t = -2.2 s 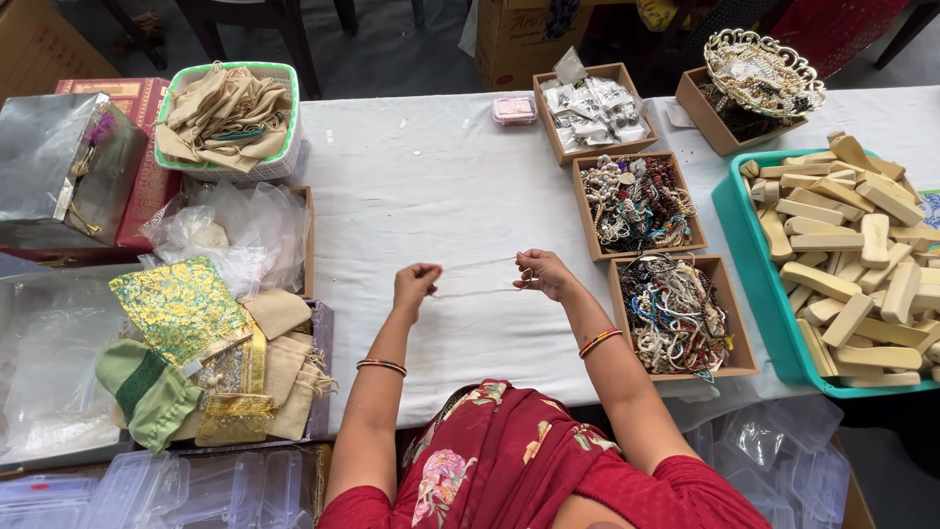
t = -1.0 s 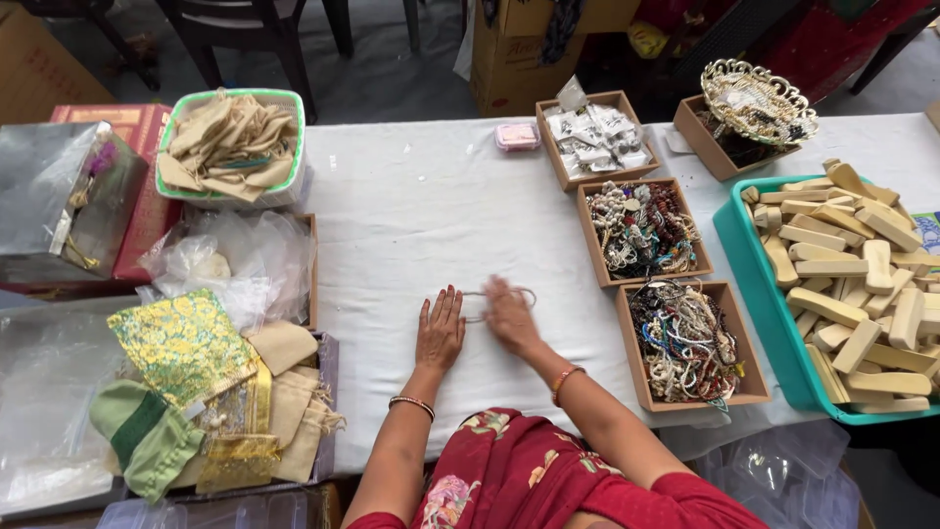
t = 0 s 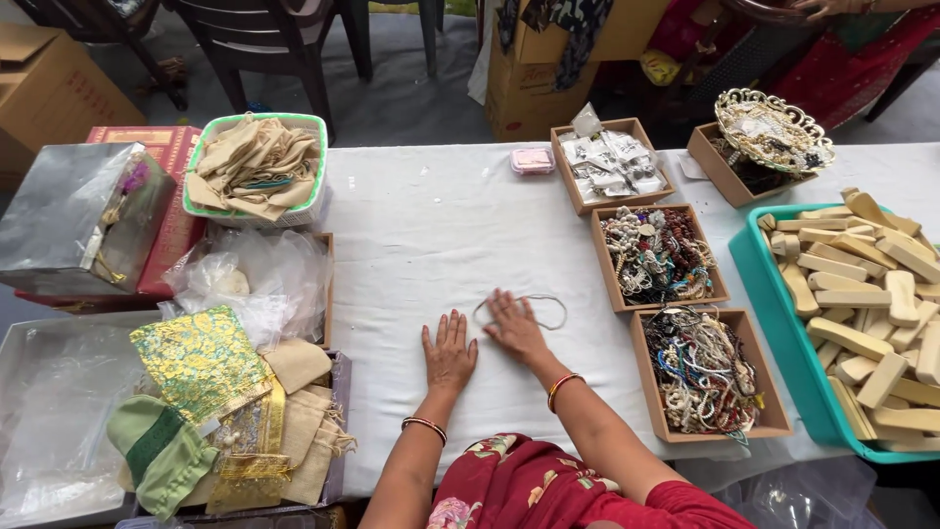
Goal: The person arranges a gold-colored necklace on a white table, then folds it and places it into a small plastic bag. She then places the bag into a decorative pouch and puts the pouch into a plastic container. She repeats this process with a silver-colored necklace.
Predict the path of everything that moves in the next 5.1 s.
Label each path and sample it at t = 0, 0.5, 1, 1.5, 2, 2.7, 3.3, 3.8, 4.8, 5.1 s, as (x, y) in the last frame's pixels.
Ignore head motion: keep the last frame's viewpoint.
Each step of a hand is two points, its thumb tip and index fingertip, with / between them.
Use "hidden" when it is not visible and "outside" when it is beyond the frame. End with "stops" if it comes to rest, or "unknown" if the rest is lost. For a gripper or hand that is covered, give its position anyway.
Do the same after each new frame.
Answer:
thin metallic chain necklace: (526, 312) (539, 326) (494, 323) (475, 317) (510, 324) (501, 321) (492, 336) (487, 344) (487, 358) (497, 338)
left hand: (474, 341)/(461, 314) (477, 332)/(466, 306) (449, 335)/(460, 321) (479, 338)/(467, 312) (438, 324)/(427, 301) (461, 334)/(455, 321) (459, 340)/(453, 334) (453, 330)/(448, 329) (485, 334)/(475, 339) (456, 328)/(457, 339)
right hand: (482, 327)/(489, 294) (491, 329)/(502, 310) (519, 337)/(522, 308) (489, 343)/(483, 320) (549, 332)/(552, 322) (533, 339)/(536, 327) (526, 354)/(527, 332) (530, 339)/(513, 324) (495, 343)/(491, 339) (530, 321)/(525, 330)

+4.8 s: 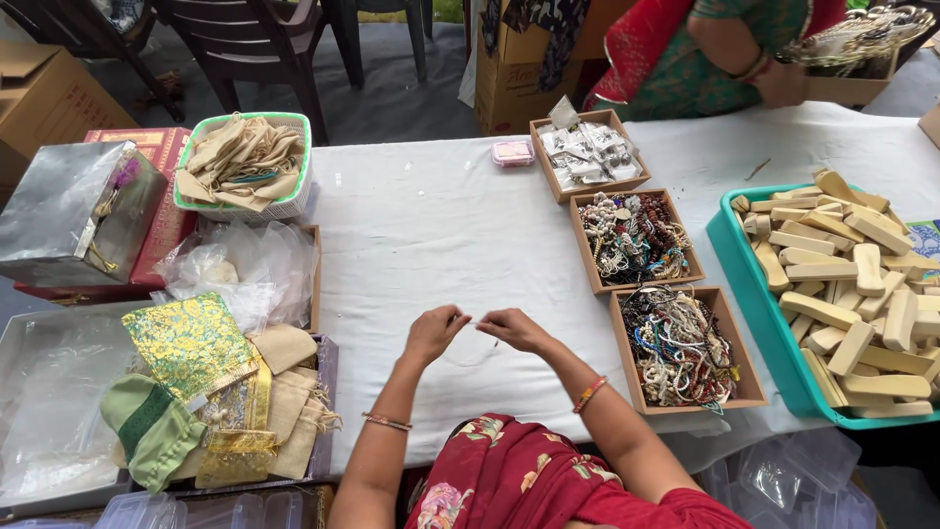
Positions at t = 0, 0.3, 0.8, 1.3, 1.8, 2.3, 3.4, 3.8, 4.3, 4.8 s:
thin metallic chain necklace: (472, 341) (482, 323) (478, 330) (469, 339) (488, 325) (493, 346) (485, 334) (491, 335) (478, 328) (493, 328)
left hand: (469, 317)/(460, 322) (442, 313)/(443, 324) (475, 321)/(459, 329) (479, 318)/(468, 322) (463, 324)/(457, 331) (492, 316)/(480, 329) (478, 306)/(482, 310) (481, 314)/(478, 334) (468, 298)/(475, 294) (479, 311)/(482, 325)
right hand: (480, 326)/(477, 324) (514, 307)/(510, 316) (478, 312)/(488, 317) (471, 308)/(464, 312) (503, 307)/(510, 302) (495, 326)/(501, 326) (480, 329)/(479, 323) (491, 315)/(496, 314) (478, 317)/(481, 315) (488, 311)/(493, 308)

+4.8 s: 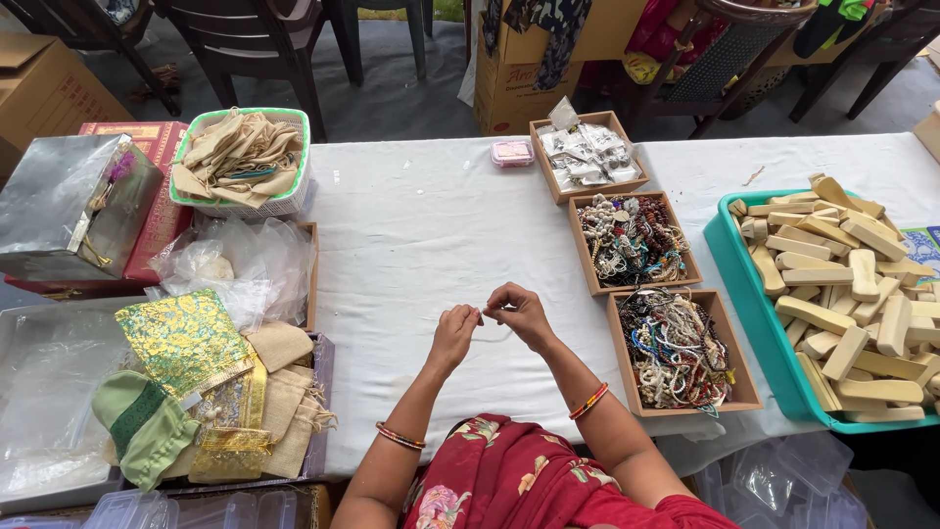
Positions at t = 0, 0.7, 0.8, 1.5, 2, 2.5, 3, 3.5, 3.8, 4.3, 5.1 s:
thin metallic chain necklace: (491, 328) (469, 328) (462, 339) (481, 329) (466, 322) (479, 311) (472, 331) (475, 324) (473, 328) (487, 328) (485, 322)
left hand: (477, 310)/(479, 324) (457, 293)/(467, 299) (455, 295)/(461, 301) (475, 308)/(481, 323) (461, 301)/(466, 301) (446, 294)/(457, 293) (473, 305)/(471, 314) (452, 287)/(463, 286) (466, 321)/(471, 319) (478, 310)/(485, 322) (471, 310)/(479, 315)
right hand: (486, 310)/(490, 307) (474, 325)/(473, 328) (464, 341)/(461, 335) (485, 312)/(482, 308) (473, 326)/(475, 319) (511, 306)/(512, 303) (476, 313)/(470, 301) (480, 323)/(482, 322) (475, 338)/(472, 334) (492, 308)/(494, 307) (491, 312)/(493, 311)

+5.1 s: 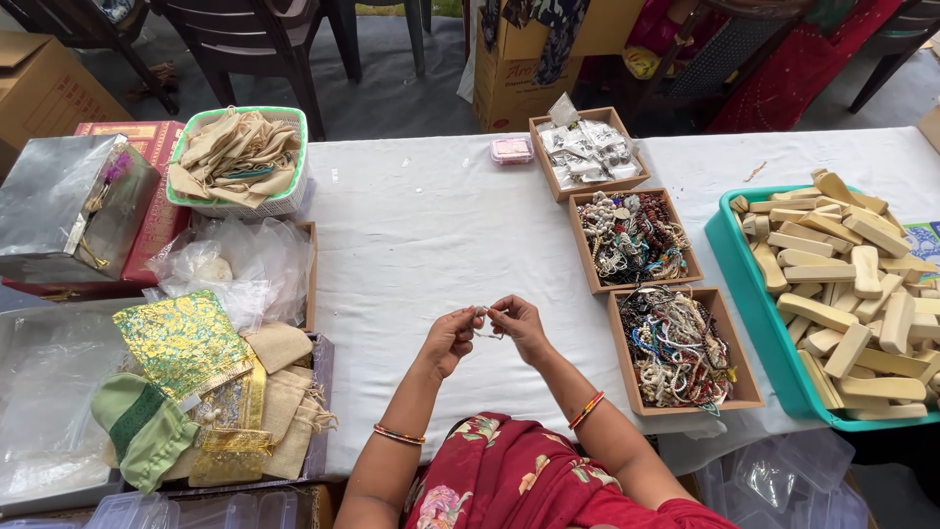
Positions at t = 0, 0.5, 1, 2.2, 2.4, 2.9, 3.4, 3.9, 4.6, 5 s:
thin metallic chain necklace: (486, 320) (468, 332) (473, 312) (485, 318) (485, 326) (489, 305) (517, 316) (512, 318) (436, 336) (461, 323)
left hand: (471, 308)/(480, 313) (461, 307)/(459, 302) (464, 297)/(474, 299) (482, 321)/(487, 324) (486, 323)/(491, 328) (496, 306)/(498, 308) (517, 311)/(516, 311) (507, 307)/(510, 305) (431, 323)/(436, 322) (364, 311)/(355, 299)
right hand: (491, 310)/(493, 309) (477, 334)/(471, 323) (482, 315)/(486, 312) (494, 316)/(486, 311) (495, 323)/(485, 319) (503, 308)/(494, 294) (526, 308)/(529, 278) (520, 307)/(512, 303) (439, 325)/(434, 321) (460, 314)/(460, 311)

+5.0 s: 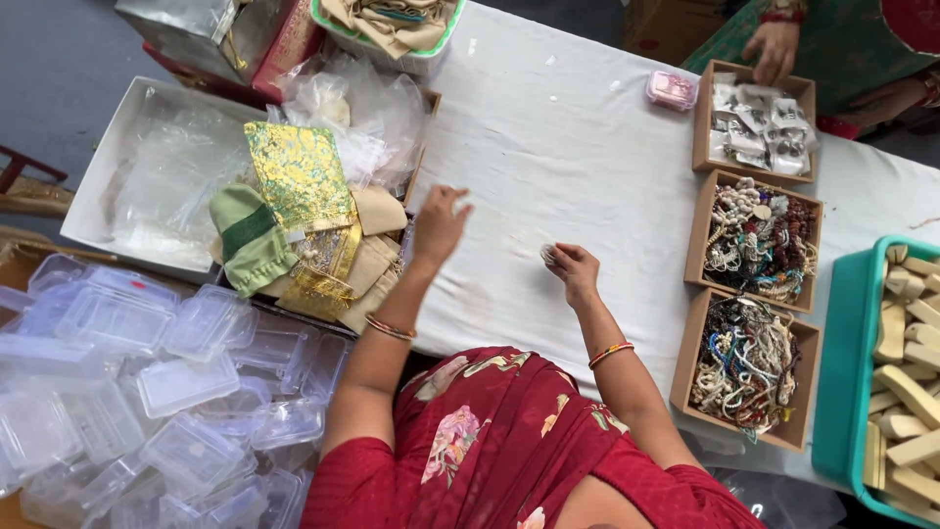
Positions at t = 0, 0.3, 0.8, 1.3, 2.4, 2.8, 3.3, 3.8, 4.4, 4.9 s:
thin metallic chain necklace: (549, 256) (554, 261) (520, 256) (535, 261) hidden hidden hidden (539, 247) (539, 247) hidden
small clear plastic bag: hidden (349, 143) (498, 212) (523, 233) (531, 242) (538, 241) (539, 246) (600, 232) (546, 241) (556, 235)
left hand: (472, 209)/(467, 194) (367, 171)/(363, 154) (507, 211)/(495, 195) (518, 224)/(525, 226) (522, 236)/(538, 230) (547, 244)/(548, 225) (539, 253)/(541, 244) (517, 225)/(507, 197) (538, 267)/(545, 232) (534, 277)/(543, 239)
right hand: (555, 248)/(555, 244) (560, 255)/(559, 250) (525, 252)/(526, 229) (537, 262)/(536, 253) (526, 269)/(521, 256) (536, 259)/(528, 264) (554, 254)/(569, 249) (581, 242)/(597, 226) (540, 255)/(560, 225) (564, 250)/(584, 243)

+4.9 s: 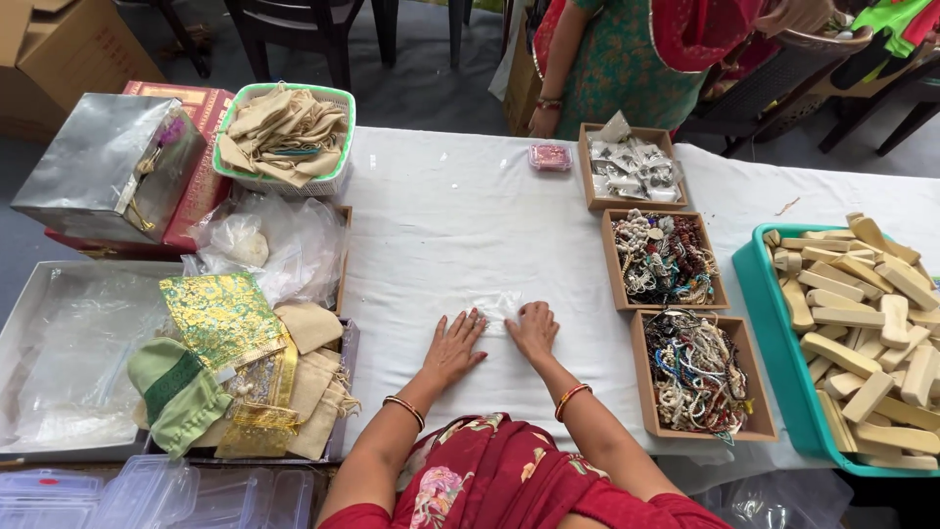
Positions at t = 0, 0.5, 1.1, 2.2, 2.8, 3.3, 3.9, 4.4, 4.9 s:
thin metallic chain necklace: hidden hidden (501, 320) (494, 340) (488, 341) (484, 341) (495, 335) (504, 342) (504, 341)
small clear plastic bag: (496, 309) (478, 315) (483, 314) (490, 344) (482, 336) (494, 357) (503, 351) (513, 357) (506, 343)
small beige jute pouch: (310, 325) (310, 325) (310, 325) (310, 325) (310, 325) (310, 325) (399, 310) (433, 314) (438, 311)
left hand: (487, 353)/(485, 315) (466, 322)/(454, 315) (484, 358)/(477, 322) (479, 329)/(483, 324) (462, 330)/(474, 326) (442, 330)/(437, 324) (388, 317)/(387, 306) (456, 339)/(449, 326) (452, 334)/(450, 331)
right hand: (508, 320)/(524, 308) (489, 330)/(504, 302) (501, 334)/(511, 304) (501, 321)/(500, 312) (487, 340)/(489, 328) (492, 339)/(494, 339) (506, 334)/(506, 335) (515, 340)/(515, 335) (513, 349)/(509, 338)

